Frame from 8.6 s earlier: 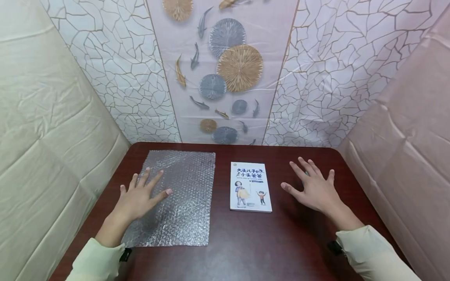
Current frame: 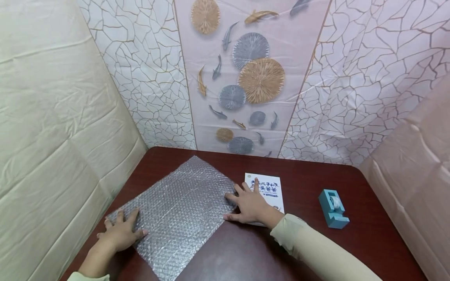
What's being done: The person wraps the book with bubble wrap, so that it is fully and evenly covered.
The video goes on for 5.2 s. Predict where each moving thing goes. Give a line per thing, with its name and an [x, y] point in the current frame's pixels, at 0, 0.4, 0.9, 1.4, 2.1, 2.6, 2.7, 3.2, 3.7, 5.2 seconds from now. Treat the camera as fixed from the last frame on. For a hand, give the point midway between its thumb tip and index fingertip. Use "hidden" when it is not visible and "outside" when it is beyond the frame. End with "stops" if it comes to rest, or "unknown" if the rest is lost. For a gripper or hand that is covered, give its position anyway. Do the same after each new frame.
left hand: [148, 219] [148, 218] [159, 206] [171, 196] [194, 190] [211, 193] [213, 193] [229, 196] [245, 200] [255, 199]
right hand: [229, 204] [229, 205] [242, 200] [263, 200] [285, 204] [286, 208] [287, 207] [285, 207] [284, 207] [287, 203]

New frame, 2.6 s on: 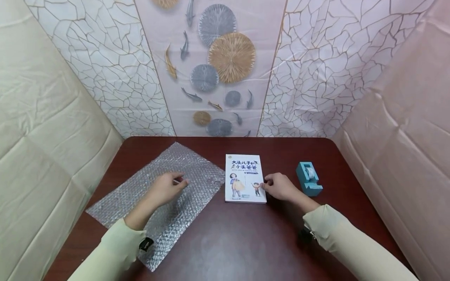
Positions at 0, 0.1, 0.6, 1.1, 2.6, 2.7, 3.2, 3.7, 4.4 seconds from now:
left hand: [192, 177] [194, 176] [210, 177] [226, 180] [236, 178] [237, 178] [239, 176] [237, 176] [231, 174]
right hand: [266, 183] [266, 182] [265, 182] [264, 183] [266, 178] [266, 178] [268, 175] [268, 175] [265, 167]

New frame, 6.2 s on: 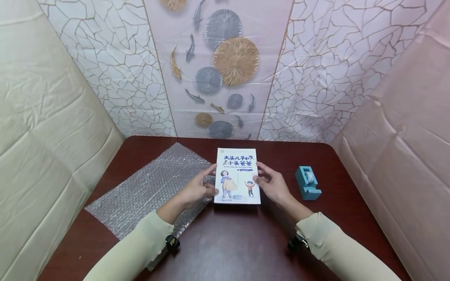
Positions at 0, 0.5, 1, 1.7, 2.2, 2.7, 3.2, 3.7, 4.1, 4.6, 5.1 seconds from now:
white illustrated children's book: [237, 176] [227, 178] [217, 180] [202, 183] [192, 184] [180, 186] [173, 187] stops
left hand: [222, 178] [212, 178] [202, 181] [188, 182] [180, 182] [169, 182] [163, 182] [158, 183] stops
right hand: [259, 169] [252, 174] [241, 178] [227, 180] [217, 181] [206, 183] [198, 184] [192, 186] stops

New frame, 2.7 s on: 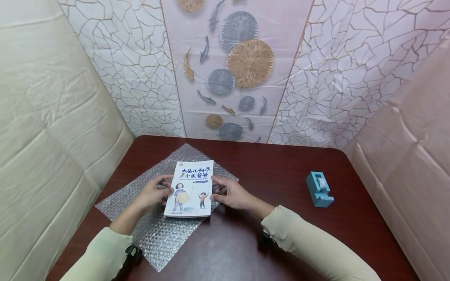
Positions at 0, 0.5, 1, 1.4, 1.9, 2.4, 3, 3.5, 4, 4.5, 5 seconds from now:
white illustrated children's book: [190, 188] [183, 188] stops
left hand: [179, 183] [172, 183] [167, 184] [165, 184] [166, 185] [168, 184] [171, 184] [171, 184] [168, 184] [168, 187] [171, 178]
right hand: [215, 186] [208, 186] [201, 188] [200, 190] [200, 189] [203, 190] [205, 189] [204, 189] [201, 190] stops

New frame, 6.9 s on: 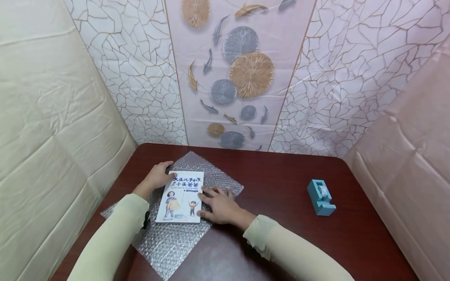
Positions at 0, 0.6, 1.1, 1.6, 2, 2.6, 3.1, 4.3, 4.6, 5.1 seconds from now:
left hand: [179, 167] [178, 164] [179, 167] [181, 169] [183, 173] [182, 179] [185, 180] [188, 185] stops

